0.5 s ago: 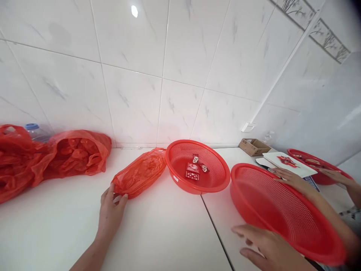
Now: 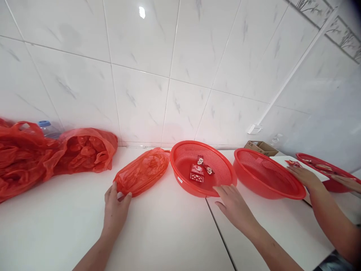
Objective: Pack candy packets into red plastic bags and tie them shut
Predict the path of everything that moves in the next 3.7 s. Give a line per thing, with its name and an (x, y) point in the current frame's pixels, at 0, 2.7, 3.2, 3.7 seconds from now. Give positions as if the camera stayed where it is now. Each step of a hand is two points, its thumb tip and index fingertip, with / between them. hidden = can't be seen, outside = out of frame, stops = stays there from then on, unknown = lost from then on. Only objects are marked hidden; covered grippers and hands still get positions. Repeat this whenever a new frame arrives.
red plastic bag: (142, 172) (164, 190) stops
red plastic basket with label: (203, 169) (246, 226) stops
dark red candy packet with white emblem: (200, 160) hidden hidden (217, 189)
pink and red candy packet: (197, 169) hidden hidden (221, 196)
left hand: (131, 191)/(116, 181) (137, 193)/(134, 185) (137, 195)/(135, 183) (135, 196)/(133, 181)

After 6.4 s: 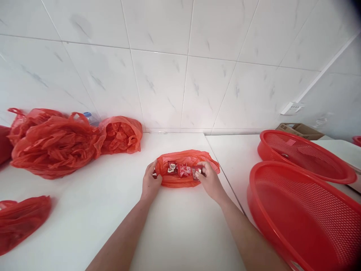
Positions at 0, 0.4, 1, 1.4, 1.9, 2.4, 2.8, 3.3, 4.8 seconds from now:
red plastic bag: (185, 169) (184, 169) (185, 172) (186, 171) (186, 171) (187, 174) stops
dark red candy packet with white emblem: (197, 173) (190, 163) (196, 163) stops
pink and red candy packet: (185, 171) (185, 171) (186, 176) (189, 174) (176, 170) (179, 172) (181, 174) (186, 174) hidden
left hand: (159, 176)/(158, 159) (159, 176)/(159, 159) (159, 178)/(161, 160) (164, 172)/(163, 160) (170, 174)/(170, 167) (172, 177)/(173, 175) (176, 176)/(175, 176) (182, 183)/(176, 167) (180, 186)/(184, 185)
right hand: (197, 172)/(196, 166) (192, 166)/(186, 163) (189, 182)/(187, 171) (193, 179)/(190, 171) (185, 181)/(188, 170) (184, 204)/(185, 205) (187, 178)/(193, 182) (189, 178)/(187, 179) (182, 176)/(180, 173)

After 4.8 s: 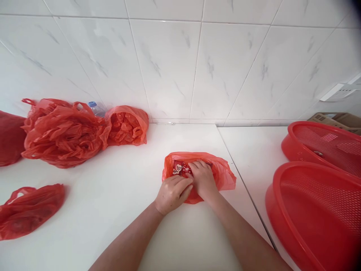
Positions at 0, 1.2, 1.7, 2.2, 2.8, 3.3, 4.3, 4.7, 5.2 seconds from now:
dark red candy packet with white emblem: (178, 169) hidden (184, 173) (181, 174) (180, 176) (179, 169) (183, 177) (177, 170) (177, 172)
pink and red candy packet: hidden (200, 167) (200, 167) (200, 167) (200, 167) (200, 167) (197, 172) (200, 176) (200, 174)
red candy packet with white dots: (187, 170) (189, 180) (190, 183) (199, 174) (195, 172) (189, 175) (186, 176) stops
left hand: (188, 185)/(192, 184) (184, 182)/(187, 177) (184, 181)/(186, 183) (180, 176)/(182, 172) (177, 179)/(184, 170) (176, 174)/(181, 163) (187, 183)/(185, 165) (176, 173)/(178, 164) (174, 173)/(180, 169)
right hand: (190, 172)/(188, 169) (190, 183)/(189, 181) (188, 185)/(190, 185) (196, 177)/(205, 183) (197, 177)/(205, 185) (195, 179)/(193, 181) (193, 181)/(199, 189) (206, 171)/(202, 170) (200, 179)/(203, 165)

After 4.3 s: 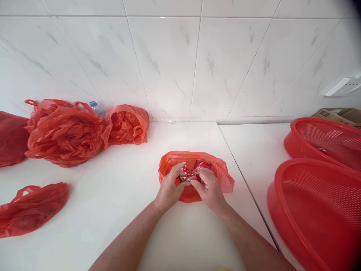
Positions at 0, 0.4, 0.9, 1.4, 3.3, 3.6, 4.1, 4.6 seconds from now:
dark red candy packet with white emblem: (183, 175) (177, 168) (177, 169) (186, 180) hidden hidden (179, 184) (178, 185)
pink and red candy packet: (197, 170) (200, 174) (200, 172) (205, 169) (197, 178) (196, 179) (206, 166) (194, 173)
left hand: (187, 181)/(185, 164) (177, 171)/(178, 162) (175, 171)/(181, 167) (178, 180)/(190, 178) (190, 180)/(187, 172) (189, 178)/(189, 177) (181, 178)/(183, 171) (185, 209)/(187, 203)
right hand: (193, 179)/(199, 186) (206, 168)/(203, 168) (201, 177)/(204, 163) (206, 169)/(206, 168) (202, 179)/(199, 177) (200, 179)/(196, 173) (209, 170)/(211, 170) (194, 178)/(197, 177)

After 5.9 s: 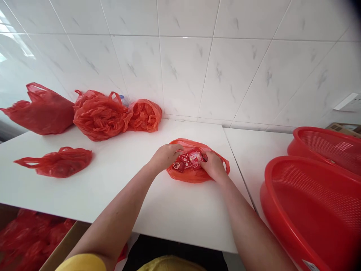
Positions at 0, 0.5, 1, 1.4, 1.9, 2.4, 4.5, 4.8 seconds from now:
dark red candy packet with white emblem: (178, 166) (178, 166) (178, 166) (178, 166) (178, 166) (178, 166) (182, 172) (182, 172)
red candy packet with white dots: (186, 160) (186, 160) (186, 160) (186, 160) (191, 162) (192, 160) (194, 167) (197, 163)
left hand: (179, 153)/(183, 153) (181, 168)/(183, 158) (184, 155)/(185, 153) (185, 151)/(186, 148) (181, 167)/(185, 166) (178, 162)/(183, 164) (171, 175)/(176, 174) (173, 168)/(178, 167)
right hand: (200, 161)/(200, 154) (203, 164)/(199, 160) (200, 162)/(201, 164) (209, 157)/(202, 154) (192, 162)/(196, 166) (192, 166)/(194, 166) (194, 172)/(193, 170) (203, 166)/(197, 163)

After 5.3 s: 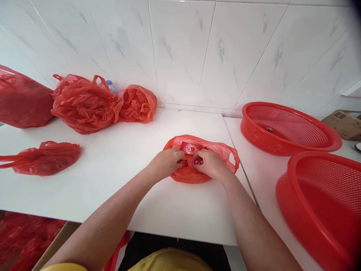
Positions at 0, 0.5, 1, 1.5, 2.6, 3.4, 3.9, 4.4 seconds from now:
red plastic bag: (197, 158) (197, 158) (197, 158) (197, 158) (196, 159) (195, 164) (198, 163) (191, 164)
left hand: (180, 163)/(181, 166) (186, 153)/(184, 156) (188, 150)/(192, 152) (185, 148)/(187, 150) (163, 157)/(177, 146) (156, 159)/(163, 164) (167, 155)/(181, 155) (146, 151)/(156, 150)
right hand: (199, 164)/(196, 164) (196, 153)/(192, 155) (211, 150)/(205, 150) (211, 154)/(208, 150) (200, 150)/(197, 146) (202, 155)/(199, 156) (193, 159)/(187, 156) (194, 161)/(189, 161)

